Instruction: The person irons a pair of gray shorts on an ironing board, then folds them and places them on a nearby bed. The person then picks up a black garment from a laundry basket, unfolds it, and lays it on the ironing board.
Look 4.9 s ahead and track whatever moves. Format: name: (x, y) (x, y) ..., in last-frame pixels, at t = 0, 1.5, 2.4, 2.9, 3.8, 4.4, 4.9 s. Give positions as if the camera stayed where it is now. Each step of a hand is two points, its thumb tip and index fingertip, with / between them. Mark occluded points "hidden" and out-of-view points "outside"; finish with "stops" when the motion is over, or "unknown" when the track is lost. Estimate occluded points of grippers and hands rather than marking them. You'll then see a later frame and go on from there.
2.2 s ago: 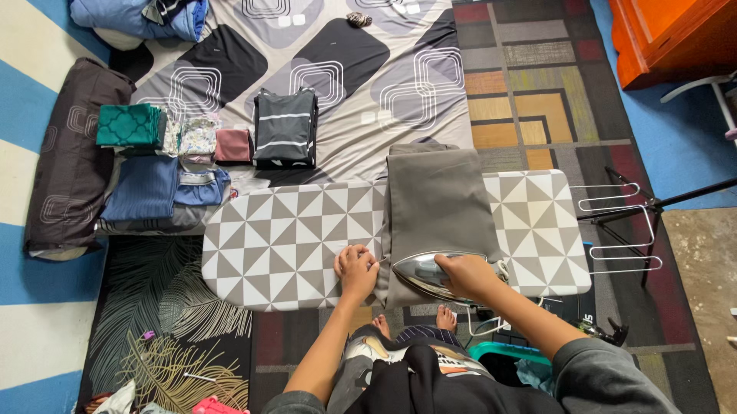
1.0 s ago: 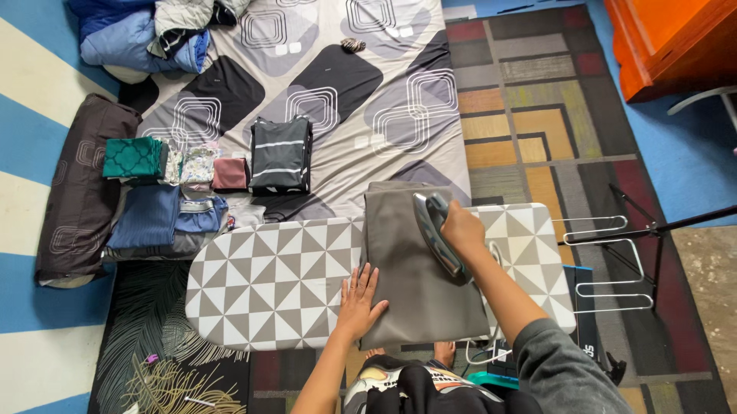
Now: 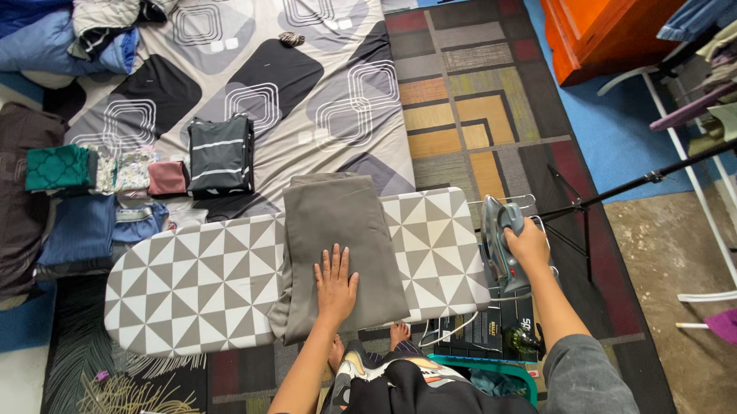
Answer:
folded gray shorts: (340, 255) (156, 353) (15, 301) (69, 271) (139, 235) (141, 236) (147, 240)
left hand: (356, 275)/(345, 249) outside/(68, 394) outside outside/(1, 275) (86, 238)/(85, 236) (84, 224)/(82, 216) (78, 247)/(85, 240)
right hand: (507, 229)/(519, 222) (173, 313)/(186, 306) outside/(15, 263) (33, 255)/(51, 243) (113, 225)/(126, 224) (113, 215)/(126, 207) (96, 241)/(103, 239)

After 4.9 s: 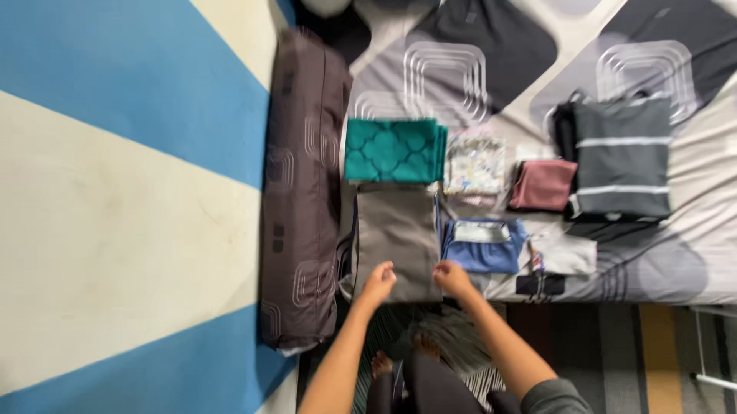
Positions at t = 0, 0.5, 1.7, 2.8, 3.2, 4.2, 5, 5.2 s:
left hand: (398, 272)/(394, 258) (498, 379)/(502, 357) outside outside outside outside outside outside
right hand: (428, 269)/(427, 264) (489, 365)/(488, 356) outside outside outside outside outside outside

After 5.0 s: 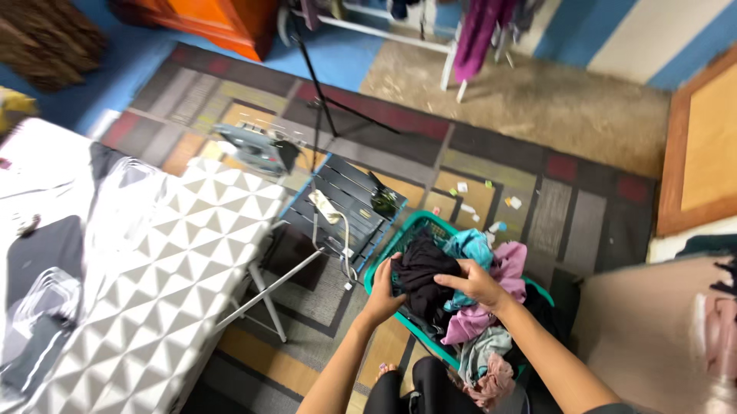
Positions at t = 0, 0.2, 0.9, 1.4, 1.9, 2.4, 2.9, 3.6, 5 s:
black garment: (425, 276) (402, 255) (253, 297) (148, 322) (218, 287) (203, 348) (217, 336) (227, 340) (242, 338)
left hand: (404, 293)/(395, 260) (379, 277)/(373, 253) (129, 360)/(127, 343) (110, 348)/(60, 337) (191, 362)/(206, 350) (125, 364)/(132, 348) (187, 355)/(187, 342) (180, 348)/(160, 336) (217, 350)/(221, 344)
right hand: (439, 278)/(436, 278) (428, 226)/(425, 236) (242, 210)/(245, 208) (98, 331)/(91, 318) (97, 284)/(99, 272) (196, 371)/(197, 363) (169, 340)/(169, 338) (199, 313)/(194, 315) (192, 322)/(197, 322)

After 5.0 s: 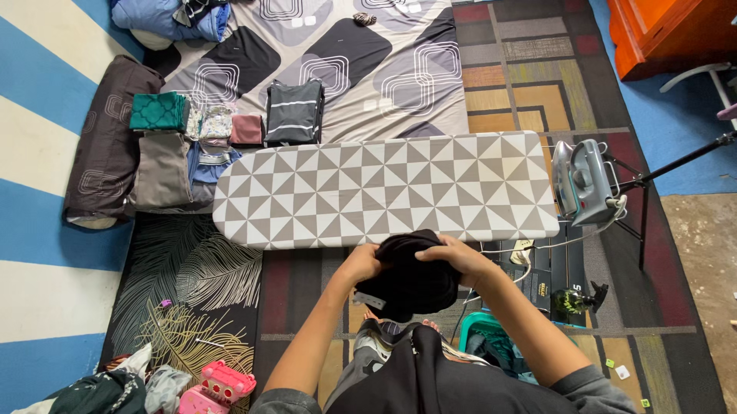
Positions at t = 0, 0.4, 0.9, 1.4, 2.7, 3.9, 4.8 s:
black garment: (409, 276) (404, 278) (407, 272) (409, 275) (409, 266) (384, 255) (386, 257)
left hand: (393, 265)/(393, 259) (399, 259)/(404, 248) (391, 242)/(401, 238) (397, 250)/(398, 241) (393, 253)/(401, 251) (363, 245)/(371, 247) (376, 235)/(385, 229)
right hand: (425, 254)/(417, 248) (418, 254)/(413, 246) (417, 282)/(412, 252) (418, 266)/(412, 251) (437, 261)/(437, 227) (433, 227)/(426, 220) (392, 254)/(396, 254)

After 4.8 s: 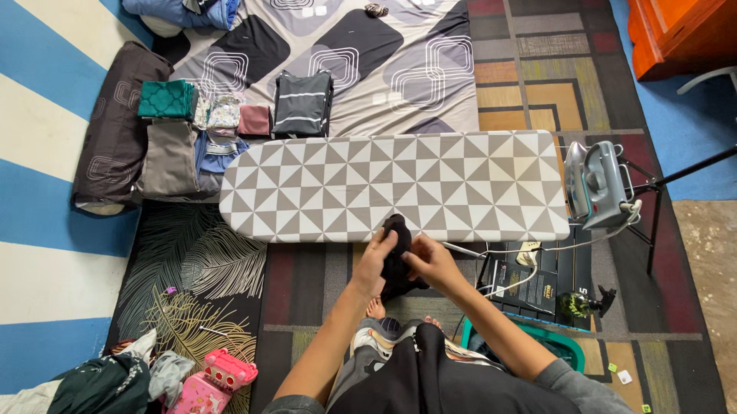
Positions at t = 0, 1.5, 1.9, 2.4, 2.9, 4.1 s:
black garment: (396, 255) (406, 257) (392, 255) (431, 223) (414, 243) (414, 247)
left hand: (387, 232)/(396, 227) (370, 229)/(386, 230) (378, 227)/(393, 226) (399, 259)/(394, 253) (409, 224)/(417, 203) (341, 206)/(356, 195)
right hand: (402, 252)/(406, 252) (456, 248)/(446, 221) (392, 274)/(401, 266) (499, 205)/(492, 192) (419, 250)/(416, 239) (446, 226)/(431, 230)

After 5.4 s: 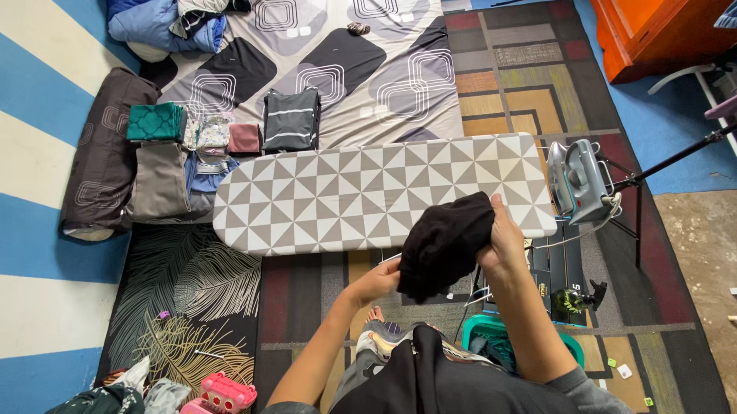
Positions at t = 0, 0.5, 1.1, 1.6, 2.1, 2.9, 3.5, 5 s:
black garment: (442, 245) (398, 254) (414, 251) (430, 251) (440, 250) (403, 268) (393, 265) (382, 260)
left hand: (411, 270)/(421, 266) (368, 225)/(398, 223) (340, 209)/(384, 218) (406, 275)/(408, 261) (392, 283)/(393, 274) (389, 272)/(386, 261) (393, 243)/(401, 244) (367, 232)/(377, 235)
right hand: (498, 195)/(479, 198) (413, 275)/(416, 255) (470, 228)/(474, 213) (441, 225)/(434, 218) (472, 201)/(465, 202) (421, 230)/(413, 225) (410, 248)/(402, 239) (410, 258)/(407, 247)

